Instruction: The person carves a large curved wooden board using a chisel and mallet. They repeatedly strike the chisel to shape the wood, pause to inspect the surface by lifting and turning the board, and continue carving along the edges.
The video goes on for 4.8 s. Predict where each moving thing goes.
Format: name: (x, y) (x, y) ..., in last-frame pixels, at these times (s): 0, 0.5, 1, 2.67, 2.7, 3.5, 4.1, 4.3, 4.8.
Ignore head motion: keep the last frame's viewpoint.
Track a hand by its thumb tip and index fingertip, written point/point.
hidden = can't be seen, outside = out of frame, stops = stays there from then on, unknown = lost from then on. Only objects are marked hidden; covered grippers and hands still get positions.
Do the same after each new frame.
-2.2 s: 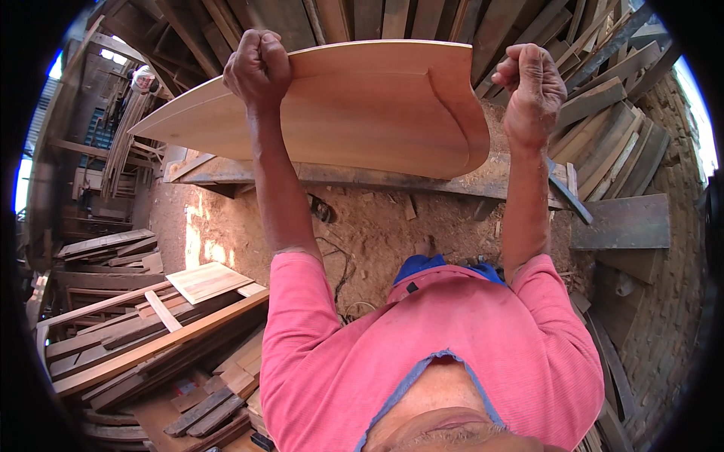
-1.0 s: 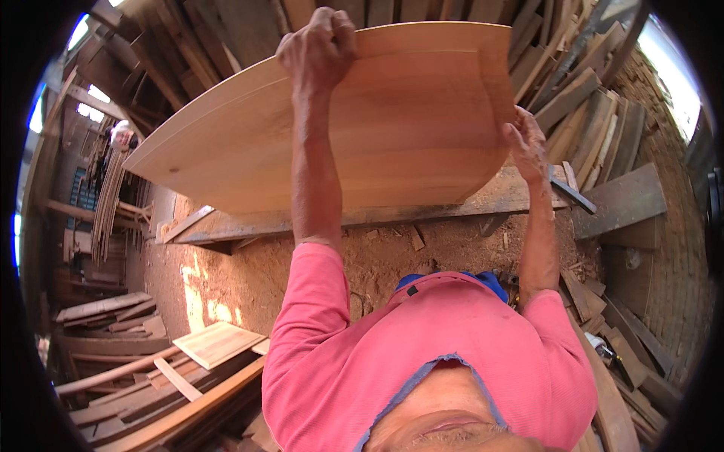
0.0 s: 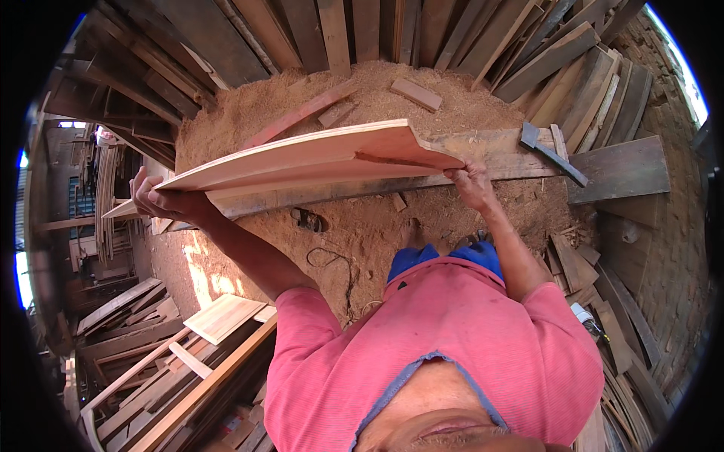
large curved wooden panel: (311, 164) (308, 208) (312, 239) (310, 267) (314, 262) (346, 224) (349, 201) (351, 192) (333, 199)
left hand: (148, 196)/(163, 180) (162, 251)/(166, 220) (195, 285)/(167, 269) (254, 336)/(256, 315) (260, 334)/(263, 314) (336, 298)/(351, 284) (339, 272)/(353, 256) (329, 281)/(340, 274) (320, 286)/(330, 285)
right hand: (447, 170)/(446, 167) (448, 186)/(447, 178) (452, 195)/(452, 187) (472, 213)/(462, 201) (472, 210)/(463, 199) (480, 254)/(476, 254) (472, 210)/(473, 209) (474, 206)/(476, 210) (475, 230)/(478, 234)

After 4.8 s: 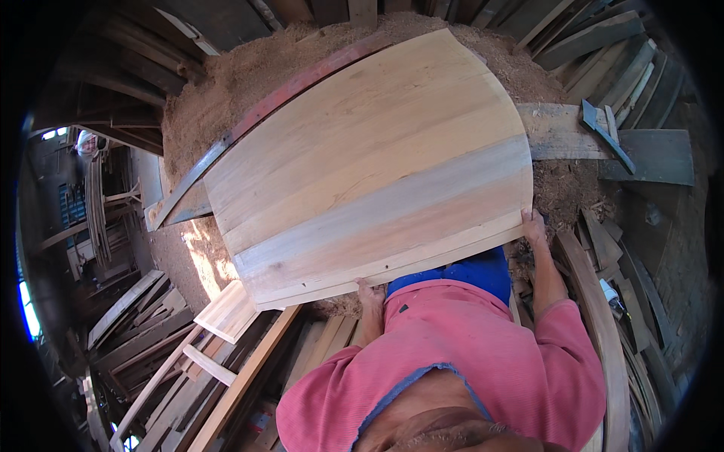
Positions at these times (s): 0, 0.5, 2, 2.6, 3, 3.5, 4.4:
large curved wooden panel: (368, 175) (375, 160) (429, 150) stops
left hand: (353, 275)/(363, 272) (356, 259)/(363, 271) (468, 119)/(449, 94) (466, 123)/(451, 97) (467, 126)/(456, 100) (472, 130)/(458, 104) (473, 133)/(461, 106)
right hand: (525, 208)/(526, 211) (512, 201)/(511, 205) (484, 240)/(479, 239) (476, 250)/(472, 251) (518, 249)/(514, 249) (554, 201)/(552, 198) (551, 205)/(553, 203)

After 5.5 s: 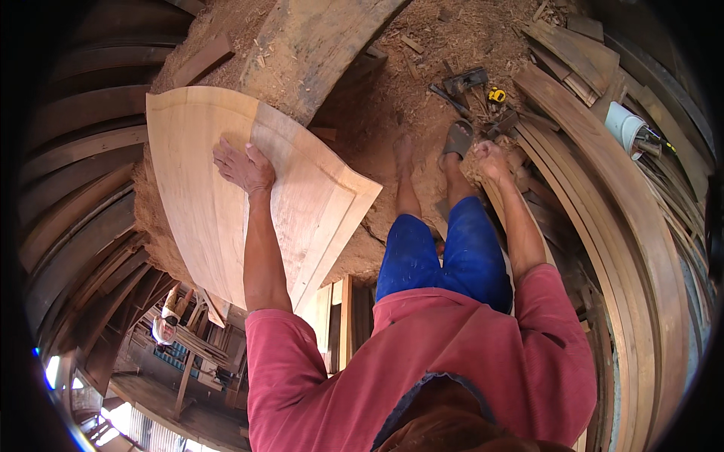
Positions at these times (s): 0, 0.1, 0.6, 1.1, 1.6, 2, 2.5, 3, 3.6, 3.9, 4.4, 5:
wooden-handled chisel: hidden hidden hidden hidden (448, 132) (431, 178) (400, 205) (392, 208) (382, 177) (409, 182) (395, 208) (379, 209)
left hand: (250, 144)/(221, 140) (250, 146)/(219, 141) (232, 156)/(208, 148) (245, 148)/(223, 141) (250, 144)/(221, 136) (258, 138)/(223, 136) (258, 130)/(224, 129) (259, 131)/(225, 129) (261, 130)/(227, 129) (300, 146)/(265, 128) (302, 151)/(266, 143) (299, 153)/(265, 142)
right hand: (479, 149)/(480, 147) (478, 141)/(479, 141) (464, 123)/(468, 115) (467, 116)/(473, 111) (449, 132)/(451, 135) (432, 212)/(432, 195) (415, 247)/(415, 212) (410, 248)/(408, 214) (393, 217)/(398, 183) (418, 219)/(427, 192) (411, 255)/(409, 211) (390, 243)/(387, 210)

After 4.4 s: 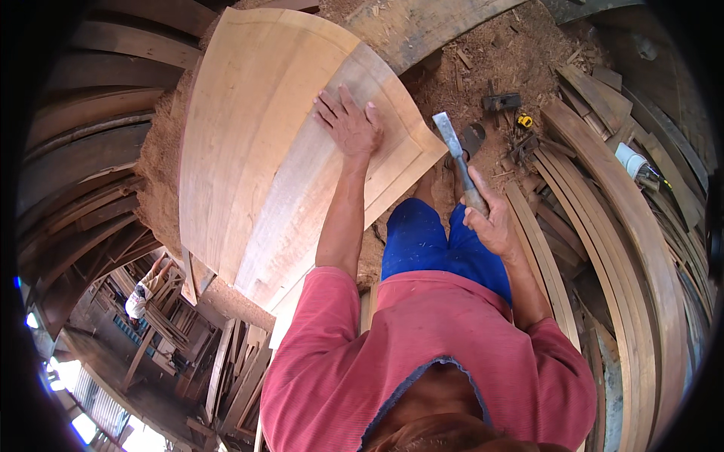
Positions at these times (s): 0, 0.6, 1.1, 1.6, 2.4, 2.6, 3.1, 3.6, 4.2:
large curved wooden panel: (292, 153) (292, 153) (292, 153) (292, 153) (292, 153) (292, 153) (264, 137) (259, 156) (259, 164)
wooden-handled chisel: (462, 166) (444, 166) (465, 150) (482, 96) (469, 91) (460, 107) (435, 75) (433, 59) (431, 61)
left hand: (371, 105)/(339, 86) (368, 106)/(339, 86) (373, 103)/(342, 83) (377, 101)/(344, 80) (360, 78)/(326, 61) (360, 78)/(326, 60) (366, 134)/(342, 105) (368, 127)/(343, 97) (388, 266)/(390, 268)
right hand: (470, 212)/(471, 173) (449, 199)/(450, 170) (466, 185)/(474, 157) (491, 134)/(496, 109) (457, 137)/(464, 126) (435, 137)/(444, 136) (411, 104)/(425, 103) (416, 93)/(430, 92) (416, 92)/(431, 93)

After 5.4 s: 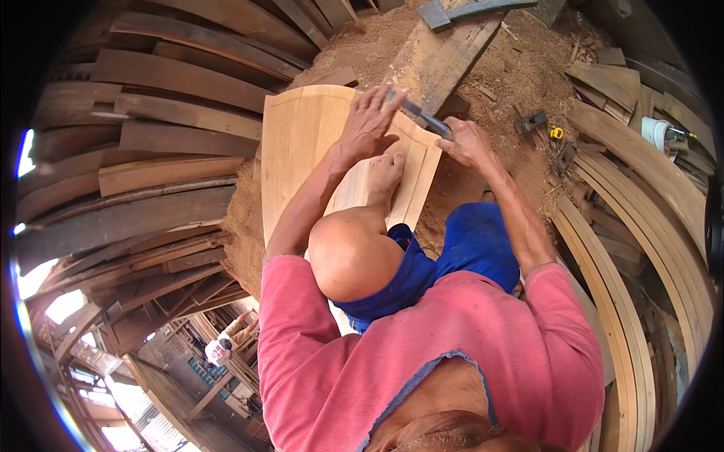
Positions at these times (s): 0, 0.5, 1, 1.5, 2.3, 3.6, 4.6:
wooden-handled chisel: (423, 116) (380, 145) (392, 108) (486, 111) (473, 141) (471, 140) (470, 151)
dark wooden mallet: (466, 10) (455, 26) (472, 81) (525, 191) (537, 225) (525, 216) (509, 200)
left hand: (394, 127)/(402, 89) (382, 151)/(393, 127) (396, 120)/(392, 112) (493, 128)/(503, 120) (489, 163)/(501, 155) (488, 160)/(499, 150) (485, 171)/(500, 163)
right hand: (438, 141)/(448, 127) (464, 13)/(463, 0) (457, 73)/(473, 73) (508, 181)/(513, 180) (534, 210)/(534, 209) (519, 197)/(518, 198) (501, 186)/(504, 190)

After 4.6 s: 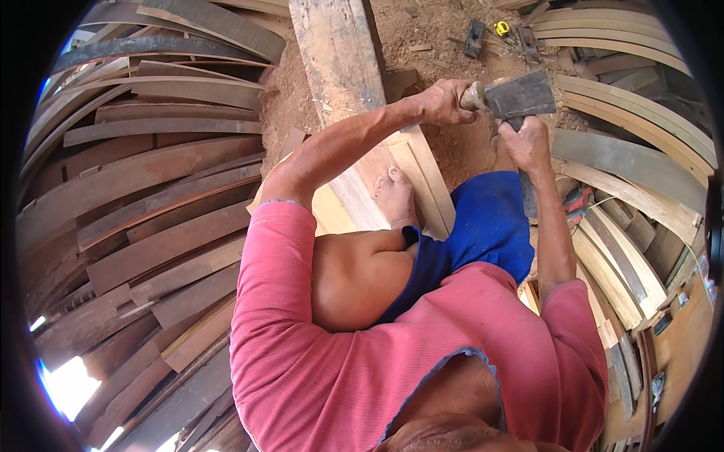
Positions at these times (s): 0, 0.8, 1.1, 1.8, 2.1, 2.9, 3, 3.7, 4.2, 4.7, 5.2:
wooden-handled chisel: (447, 107) (447, 108) (446, 109) (442, 104) (445, 114) (441, 114) (443, 113) (432, 96) (444, 93) (449, 99) (441, 92)
dark wooden mallet: (521, 122) (522, 128) (519, 126) (566, 133) (526, 123) (538, 126) (534, 127) (529, 142) (572, 133) (548, 116) (541, 128)
left hand: (476, 114)/(483, 94) (478, 115)/(481, 96) (475, 117)/(480, 99) (473, 109)/(475, 90) (475, 122)/(480, 100) (469, 125)/(473, 103) (470, 124)/(474, 102) (467, 99)/(466, 78) (479, 93)/(480, 75) (483, 108)/(488, 87) (475, 96)/(477, 79)
right hand: (503, 115)/(509, 116) (514, 113)/(514, 119) (506, 121)/(508, 124) (545, 115)/(545, 117) (505, 120)/(510, 124) (511, 118)/(511, 117) (508, 117)/(509, 118) (512, 130)/(512, 131) (554, 113)/(554, 114) (522, 102)/(521, 104) (524, 110)/(523, 110)

